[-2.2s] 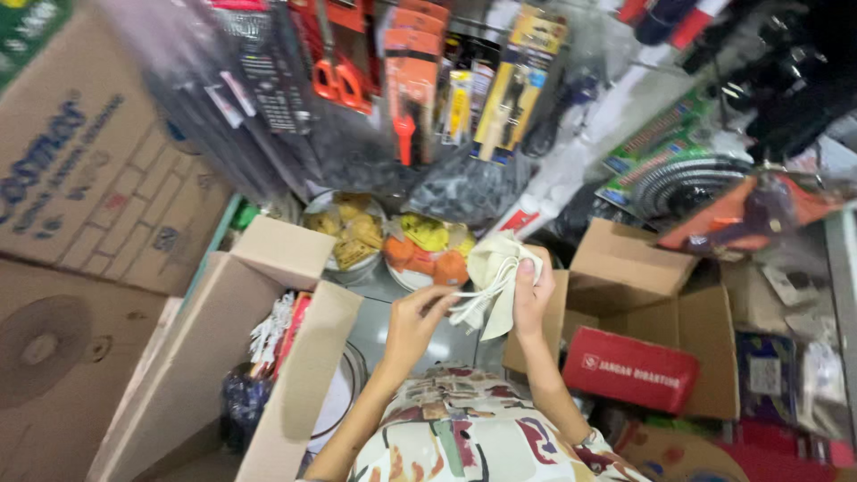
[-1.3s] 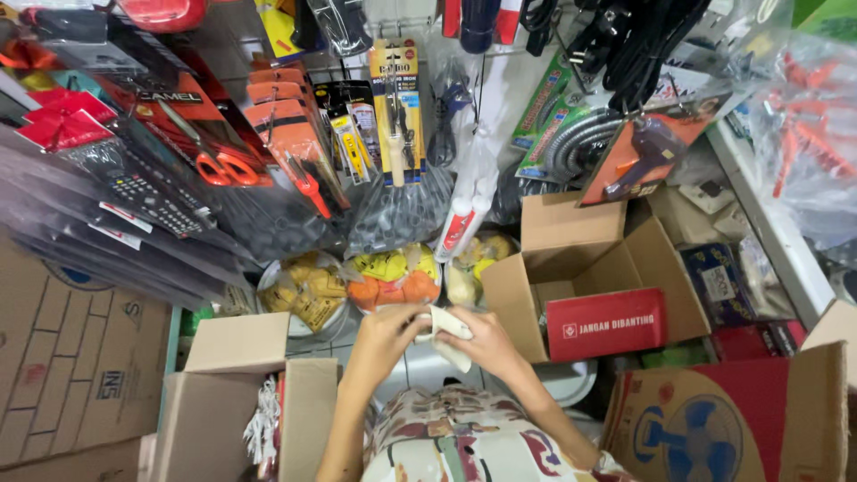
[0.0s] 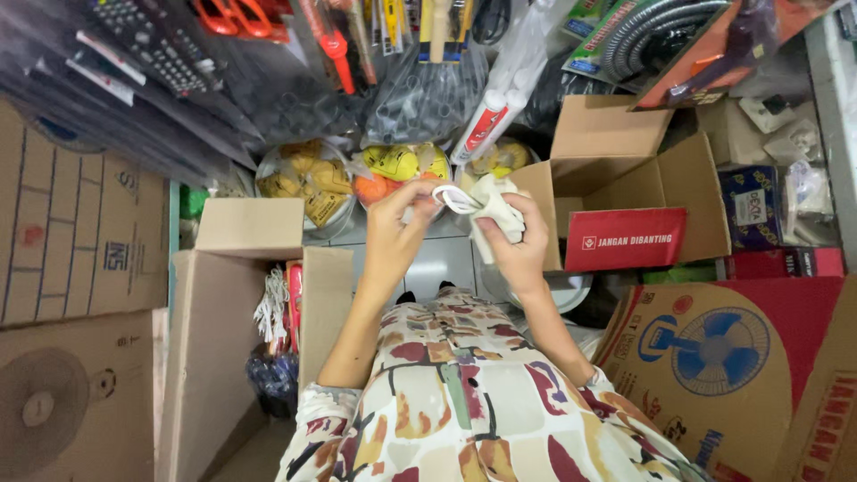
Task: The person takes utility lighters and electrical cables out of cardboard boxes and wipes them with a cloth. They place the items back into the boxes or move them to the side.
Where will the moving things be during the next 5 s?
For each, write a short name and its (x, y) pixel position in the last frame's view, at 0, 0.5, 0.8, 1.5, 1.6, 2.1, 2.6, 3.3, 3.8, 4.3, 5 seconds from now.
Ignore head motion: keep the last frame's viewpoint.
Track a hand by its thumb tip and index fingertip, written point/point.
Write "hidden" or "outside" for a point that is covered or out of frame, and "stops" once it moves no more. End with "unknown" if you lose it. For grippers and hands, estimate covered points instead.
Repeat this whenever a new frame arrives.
pale yellow cloth: (498, 214) (571, 223) (478, 218) (489, 249) (521, 234) (573, 217) (794, 88) outside outside outside outside
bundled white electrical cable: (458, 199) (421, 202) (448, 224) (468, 250) (456, 243) (555, 203) (777, 63) outside outside outside outside
left hand: (441, 197)/(445, 190) (390, 208)/(393, 193) (446, 231)/(445, 214) (457, 248)/(464, 236) (444, 237)/(447, 221) (566, 198)/(570, 182) (808, 61)/(816, 28) outside outside outside outside
right hand: (480, 225)/(501, 204) (599, 220)/(603, 203) (463, 251)/(498, 193) (531, 220)/(498, 210) (557, 207)/(522, 197) (550, 232)/(572, 194) (787, 88)/(807, 74) outside outside outside outside

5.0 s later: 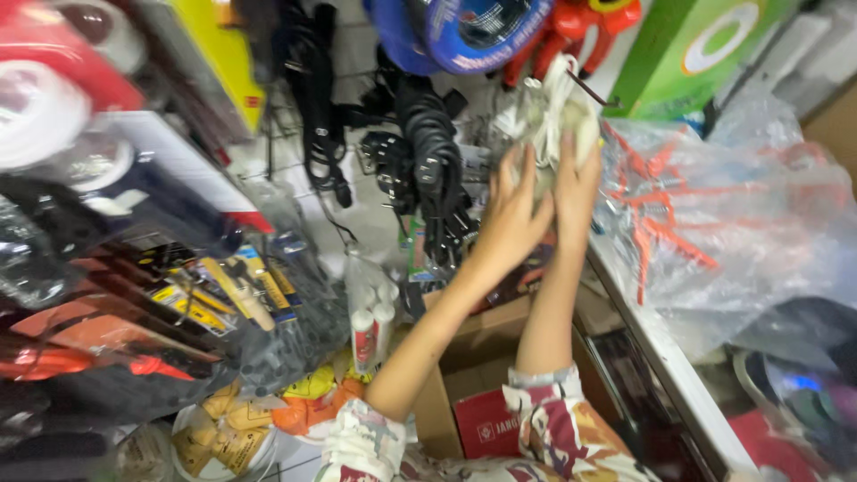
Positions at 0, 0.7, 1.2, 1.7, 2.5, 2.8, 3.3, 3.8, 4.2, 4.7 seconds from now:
pale yellow cloth: (573, 127) (429, 415) outside outside outside outside outside outside outside outside
left hand: (549, 197)/(527, 144) outside outside outside outside outside outside outside outside outside
right hand: (568, 134)/(576, 119) (458, 434)/(472, 369) outside outside outside outside outside outside outside outside

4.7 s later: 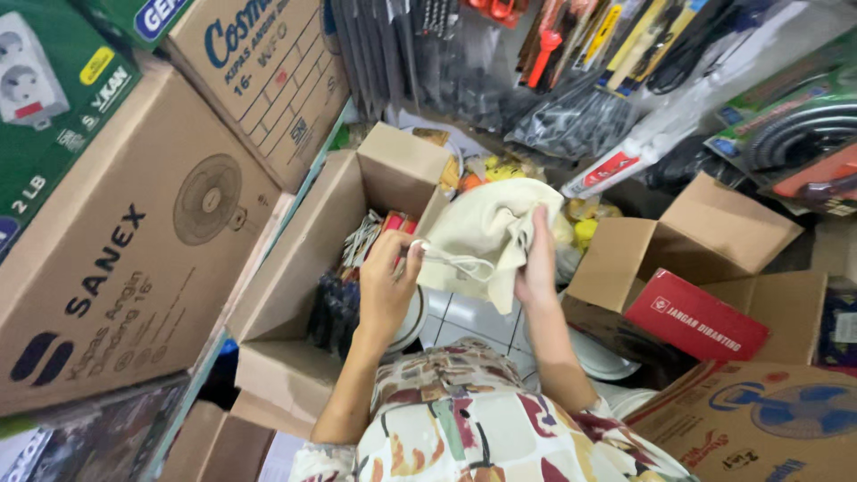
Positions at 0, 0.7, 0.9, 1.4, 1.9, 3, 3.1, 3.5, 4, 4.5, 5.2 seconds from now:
pale yellow cloth: (493, 230) (462, 266) (469, 272) (482, 241) (475, 291) (544, 263) (544, 271) (645, 269) (659, 285) (649, 277) (628, 225)
bundled white electrical cable: (455, 261) (431, 259) (454, 264) (464, 265) (485, 285) (557, 244) (562, 247) (622, 264) (681, 283) (667, 282) (649, 209)
left hand: (422, 245)/(417, 246) (427, 254)/(419, 253) (436, 262)/(432, 257) (440, 265)/(439, 256) (456, 275)/(462, 268) (550, 276)/(538, 239) (551, 269)/(547, 243) (583, 256)/(601, 244) (634, 304)/(641, 290) (625, 296)/(614, 298) (611, 233)/(606, 223)
right hand: (543, 210)/(520, 200) (463, 273)/(464, 256) (499, 241)/(478, 240) (483, 270)/(477, 246) (507, 242)/(477, 245) (552, 260)/(530, 255) (554, 271)/(536, 261) (688, 287)/(655, 263) (687, 282)/(671, 287) (651, 297)/(658, 270) (613, 234)/(624, 222)

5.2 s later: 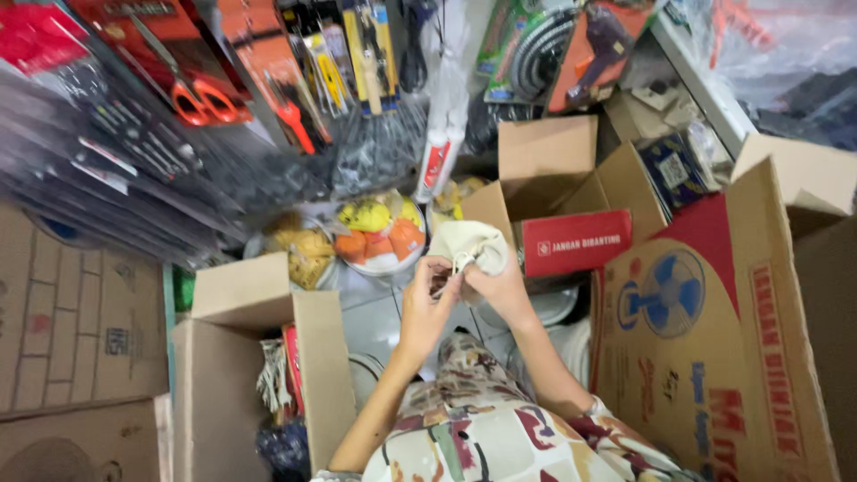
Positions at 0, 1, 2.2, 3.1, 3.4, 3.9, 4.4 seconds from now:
pale yellow cloth: (471, 246) outside outside outside (849, 19) (562, 90) (376, 255)
bundled white electrical cable: (462, 262) outside outside outside outside hidden hidden
left hand: (458, 275)/(449, 266) outside outside outside (670, 61)/(673, 49) (494, 138)/(500, 136) (354, 336)/(358, 325)
right hand: (465, 264)/(467, 245) outside outside outside outside (574, 96)/(587, 81) (383, 235)/(377, 210)

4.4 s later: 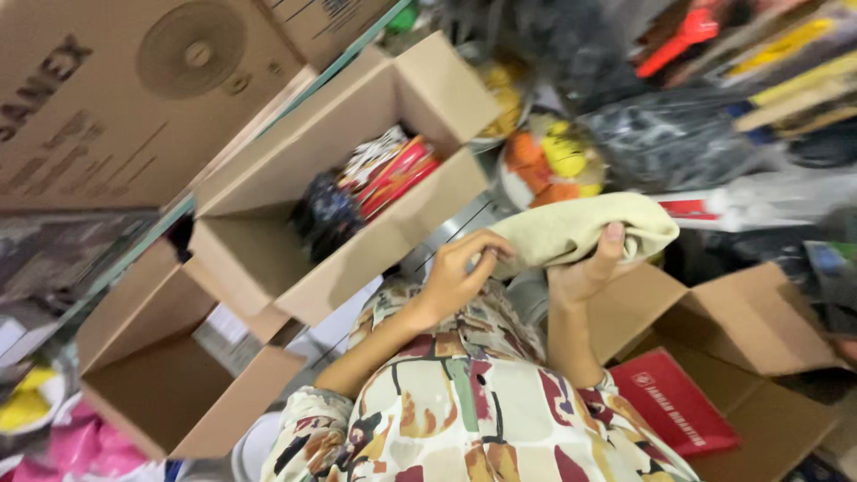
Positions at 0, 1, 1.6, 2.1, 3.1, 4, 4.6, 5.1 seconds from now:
pale yellow cloth: (583, 230) (454, 198) (462, 198) (506, 198) (563, 223) (593, 266) (647, 300) (684, 239)
utility lighter in red pack: (392, 174) (392, 174) (438, 151) (398, 103) (559, 170) (586, 219) (621, 233) (607, 266)
left hand: (493, 250)/(505, 249) (414, 198)/(400, 172) (421, 182)/(420, 178) (399, 147)/(395, 130) (440, 228)/(471, 193) (619, 128)/(620, 129) (617, 224)/(624, 218) (610, 239)/(613, 233)
right hand: (614, 230)/(634, 207) (459, 189)/(463, 185) (467, 189)/(471, 185) (545, 196)/(541, 187) (538, 216)/(573, 212) (557, 281)/(604, 262) (681, 346)/(694, 308) (659, 253)/(689, 227)

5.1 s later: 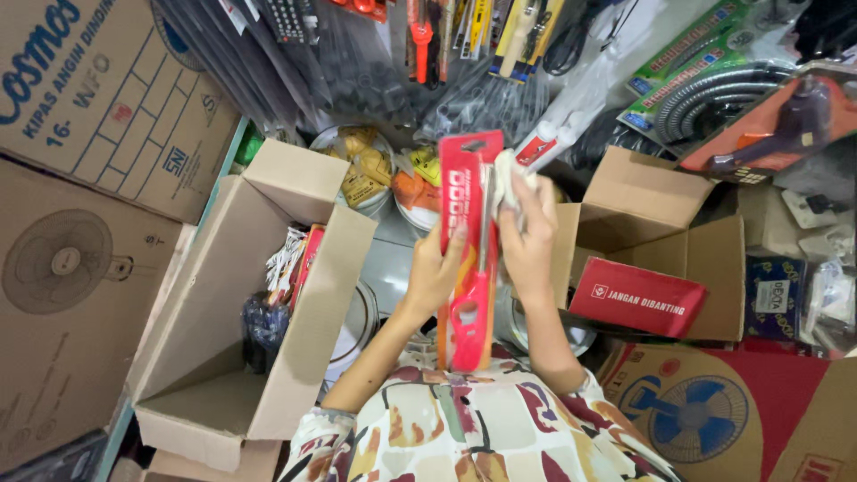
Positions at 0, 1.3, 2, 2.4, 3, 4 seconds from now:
pale yellow cloth: (509, 185) (443, 146) (447, 225) (477, 279) (549, 255) (464, 256)
utility lighter in red pack: (469, 252) (443, 226) (411, 197) (406, 168) (346, 168) (333, 169)
left hand: (460, 225)/(463, 217) (409, 214)/(454, 188) (400, 214)/(437, 195) (362, 182)/(433, 151) (299, 206)/(364, 145) (290, 203)/(344, 137)
right hand: (502, 209)/(504, 174) (443, 180)/(423, 135) (441, 250)/(432, 229) (482, 302)/(463, 291) (556, 246)/(548, 237) (463, 274)/(451, 254)

